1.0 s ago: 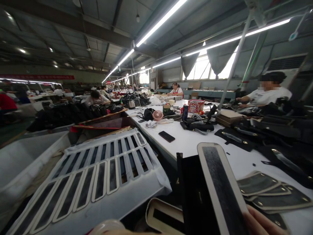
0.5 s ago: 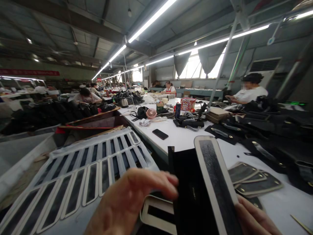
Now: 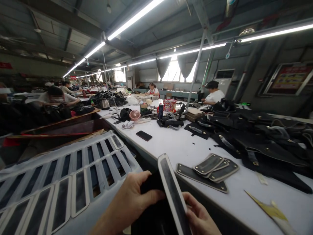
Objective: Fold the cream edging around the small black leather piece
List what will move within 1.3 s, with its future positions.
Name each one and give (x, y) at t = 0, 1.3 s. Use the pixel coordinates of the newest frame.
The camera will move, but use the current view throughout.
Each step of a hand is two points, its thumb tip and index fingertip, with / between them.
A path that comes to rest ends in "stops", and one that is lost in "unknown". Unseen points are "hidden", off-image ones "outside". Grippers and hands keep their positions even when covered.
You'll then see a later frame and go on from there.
cream-edged black leather piece: (174, 195) (163, 182)
black leather bag panel: (155, 202) (148, 194)
left hand: (165, 195)/(163, 193) (141, 186)/(143, 186)
right hand: (188, 212)/(180, 205) (167, 204)/(171, 171)

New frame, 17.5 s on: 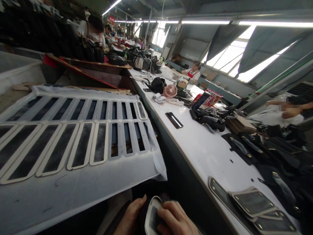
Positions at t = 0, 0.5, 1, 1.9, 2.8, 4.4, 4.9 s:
cream-edged black leather piece: (154, 216) (155, 214) (154, 217) (150, 213) (154, 218) (149, 214) (149, 209)
black leather bag panel: (142, 221) (142, 224) outside outside outside hidden hidden
left hand: (146, 199)/(146, 202) (147, 197)/(147, 206) (145, 202)/(149, 205) (141, 208)/(144, 207) (147, 234)/outside (147, 196)/(155, 209) unknown

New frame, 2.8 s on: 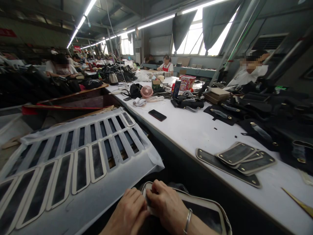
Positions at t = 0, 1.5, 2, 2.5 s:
black leather bag panel: (152, 225) hidden hidden (140, 218)
left hand: (144, 210)/(144, 215) (142, 184)/(152, 191) unknown
right hand: (154, 205)/(149, 202) (153, 197)/(148, 195) (155, 201)/(145, 196) (154, 216)/(145, 199)

